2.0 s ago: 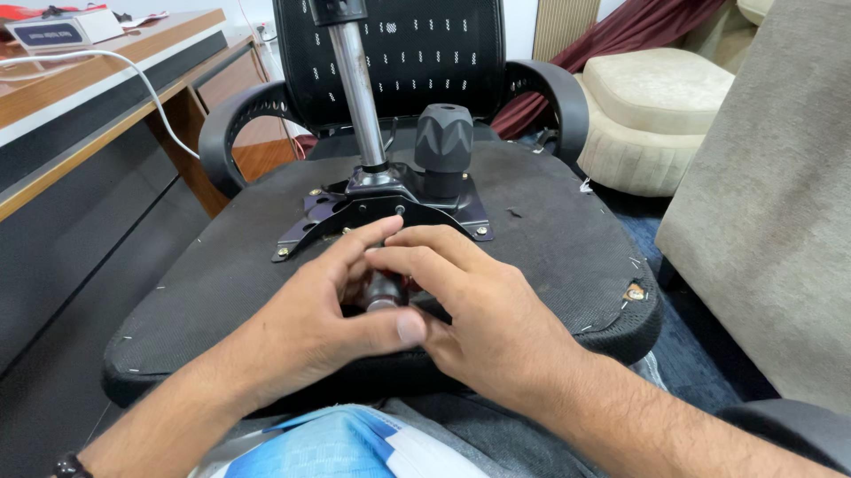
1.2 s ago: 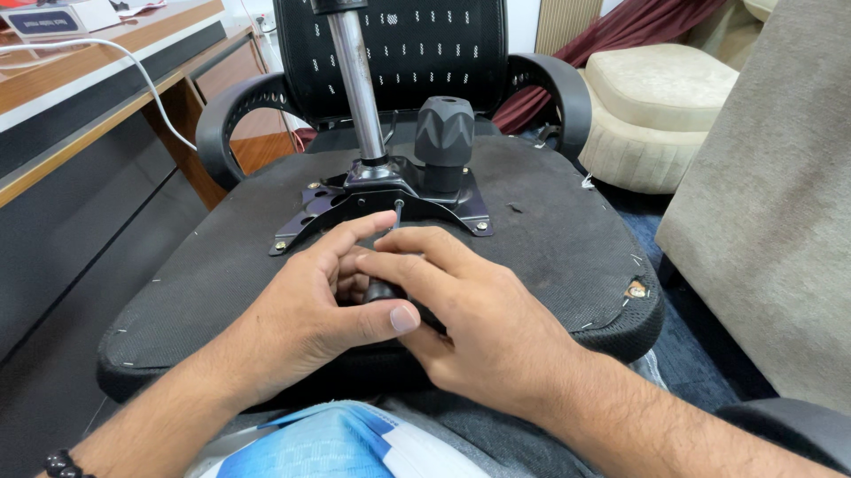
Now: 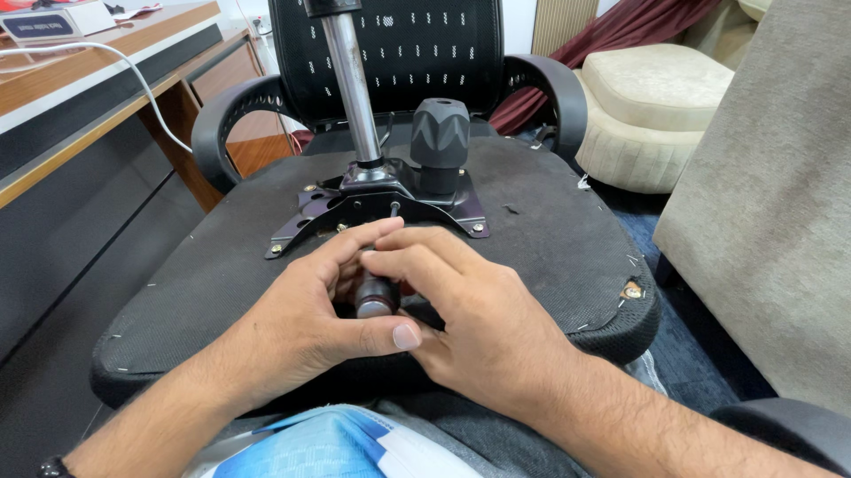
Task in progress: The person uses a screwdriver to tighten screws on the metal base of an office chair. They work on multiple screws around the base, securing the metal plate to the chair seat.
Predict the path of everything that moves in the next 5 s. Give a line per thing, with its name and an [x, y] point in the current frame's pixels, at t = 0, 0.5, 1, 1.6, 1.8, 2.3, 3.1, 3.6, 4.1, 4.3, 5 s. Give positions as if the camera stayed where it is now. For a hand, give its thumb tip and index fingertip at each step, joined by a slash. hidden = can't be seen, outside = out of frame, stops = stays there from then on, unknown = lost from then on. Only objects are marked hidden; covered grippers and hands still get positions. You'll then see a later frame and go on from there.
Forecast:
left hand: [413, 328]/[399, 234] [409, 317]/[392, 231] [407, 304]/[386, 232] [412, 329]/[407, 229] [412, 324]/[399, 231] [417, 336]/[399, 229] [412, 324]/[396, 233] [397, 300]/[388, 223] [412, 324]/[393, 231] [406, 313]/[388, 228] [415, 331]/[410, 237]
right hand: [392, 320]/[367, 257] [387, 320]/[384, 257] [383, 322]/[390, 265] [394, 316]/[382, 254] [402, 331]/[359, 259] [410, 330]/[366, 256] [400, 329]/[377, 261] [391, 324]/[365, 258] [402, 329]/[366, 260] [401, 324]/[376, 262] [404, 327]/[379, 261]

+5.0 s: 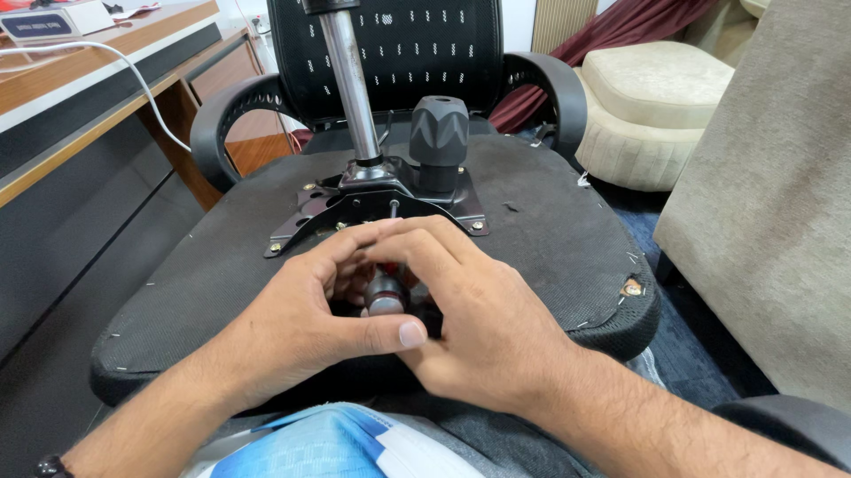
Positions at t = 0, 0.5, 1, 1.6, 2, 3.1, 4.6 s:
black and red screwdriver: [387, 278] [384, 272] [378, 276] [384, 277] [382, 270] [399, 271] [372, 235]
left hand: [412, 331]/[408, 237] [402, 310]/[390, 223] [400, 304]/[388, 225] [399, 303]/[387, 223] [390, 287]/[380, 220] [305, 220]/[303, 207] [347, 256]/[349, 230]
right hand: [401, 327]/[375, 260] [395, 326]/[375, 247] [399, 324]/[366, 257] [391, 317]/[371, 254] [391, 315]/[374, 247] [354, 297]/[371, 250] [353, 262]/[359, 208]

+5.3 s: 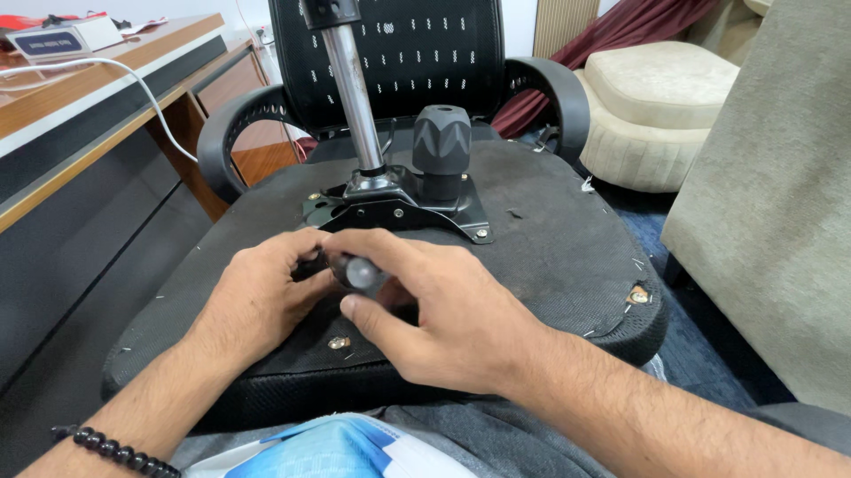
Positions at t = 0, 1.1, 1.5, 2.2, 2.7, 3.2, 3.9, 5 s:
black and red screwdriver: [346, 266] [346, 274] [349, 257] [352, 256] [373, 243] [357, 247] [358, 250] [523, 238]
left hand: [350, 271]/[343, 246] [354, 278]/[355, 249] [352, 279]/[349, 249] [352, 279]/[352, 237] [342, 281]/[340, 259] [340, 272]/[337, 248] [345, 270]/[346, 231] [326, 238]/[306, 234]
right hand: [346, 311]/[330, 245] [320, 304]/[320, 252] [343, 296]/[380, 271] [344, 289]/[384, 259] [364, 254]/[403, 253] [350, 274]/[358, 230] [360, 283]/[400, 269] [568, 153]/[542, 189]

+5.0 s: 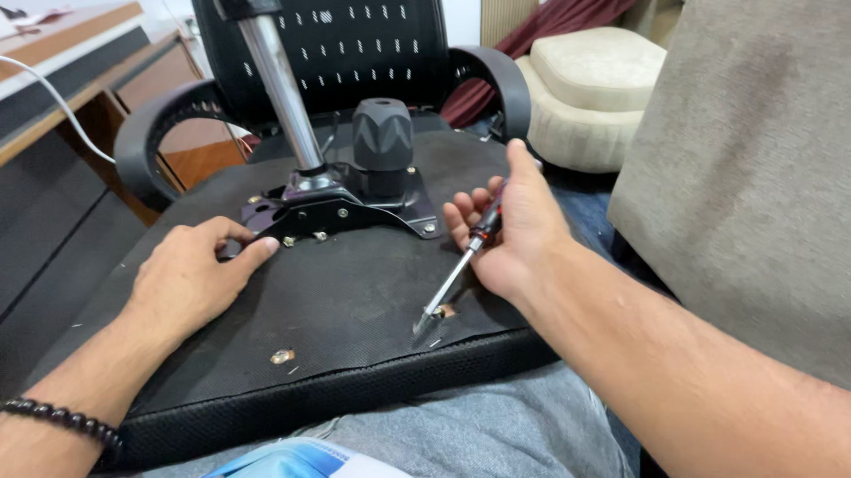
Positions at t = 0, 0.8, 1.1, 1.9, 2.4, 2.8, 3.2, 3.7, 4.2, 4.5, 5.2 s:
black and red screwdriver: [480, 236] [459, 221] [428, 190] [422, 198] [415, 194] [393, 193] [391, 188] [344, 192] [320, 200] [327, 228] [330, 225]
left hand: [270, 250]/[250, 246] [278, 255]/[255, 256] [281, 244]/[256, 242] [274, 245]/[252, 243] [275, 254]/[254, 247] [301, 248]/[287, 221] [302, 248]/[287, 229] [299, 258]/[264, 250] [281, 257]/[270, 236] [290, 253]/[275, 222] [305, 254]/[307, 232]
right hand: [520, 142]/[497, 183] [467, 130]/[450, 120] [437, 104]/[407, 97] [431, 123]/[400, 114] [452, 128]/[431, 177] [425, 124]/[406, 181] [426, 122]/[403, 178] [354, 185]/[359, 188] [307, 219]/[319, 186] [312, 234]/[347, 249] [319, 230]/[350, 226]

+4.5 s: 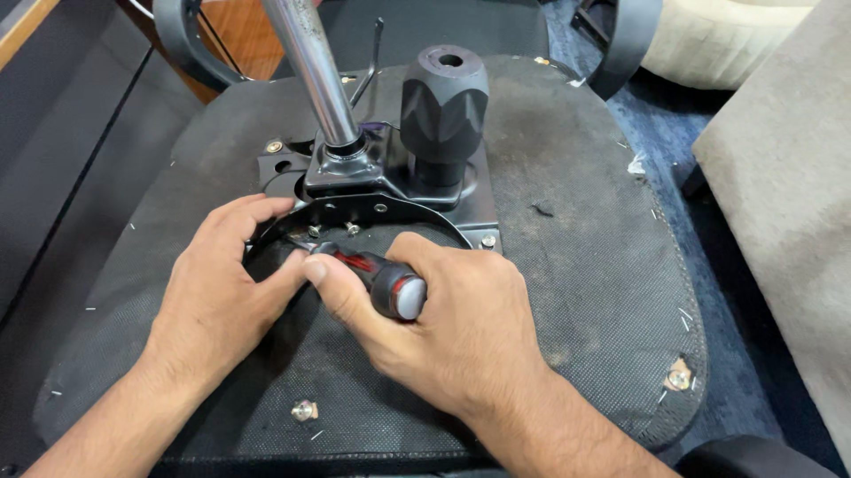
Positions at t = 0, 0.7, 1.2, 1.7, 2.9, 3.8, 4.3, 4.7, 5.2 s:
black and red screwdriver: [350, 263] [354, 264] [342, 262] [259, 279] [273, 312] [281, 301] stops
left hand: [301, 255]/[283, 206] [321, 265]/[324, 233] [317, 266]/[319, 237] [304, 278]/[310, 228] [288, 317]/[290, 241] [84, 361]/[162, 353] [165, 389]/[228, 363] [175, 397]/[229, 361] [200, 395]/[243, 350]
right hand: [329, 282]/[375, 288] [338, 278]/[382, 262] [355, 280]/[385, 253] [198, 353]/[276, 264] [279, 408]/[247, 322] [256, 373]/[271, 271] [251, 370]/[277, 276] [251, 367]/[279, 274] [244, 370]/[272, 275]

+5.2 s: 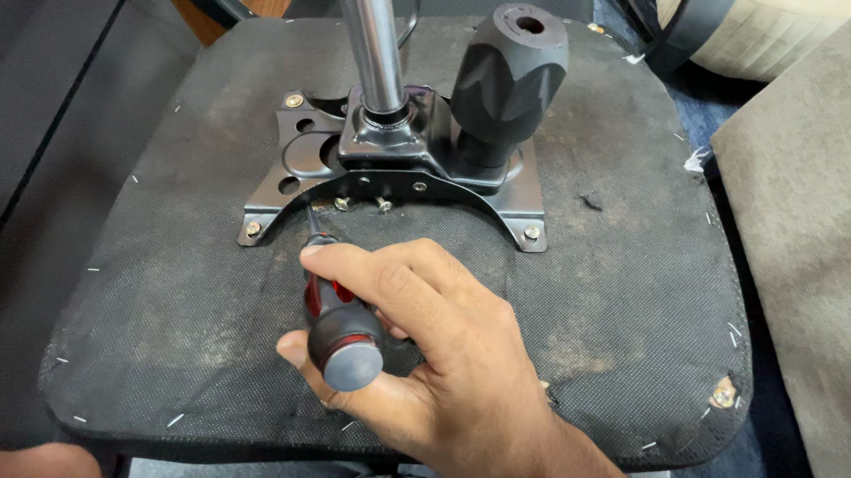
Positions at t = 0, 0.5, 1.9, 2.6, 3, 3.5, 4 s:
black and red screwdriver: [327, 288] [334, 286] [319, 286] [330, 317] [349, 291] [355, 303] [388, 278]
left hand: [224, 375]/[264, 324] [263, 369]/[293, 313] [315, 249]/[308, 195] [328, 255]/[307, 207] [331, 246]/[316, 210] [326, 235]/[315, 206] [338, 246]/[331, 208]
right hand: [285, 363]/[314, 255] [285, 350]/[314, 241] [317, 338]/[334, 255] [302, 373]/[294, 291] [280, 333]/[341, 251] [315, 344]/[344, 270] [358, 290]/[393, 279]

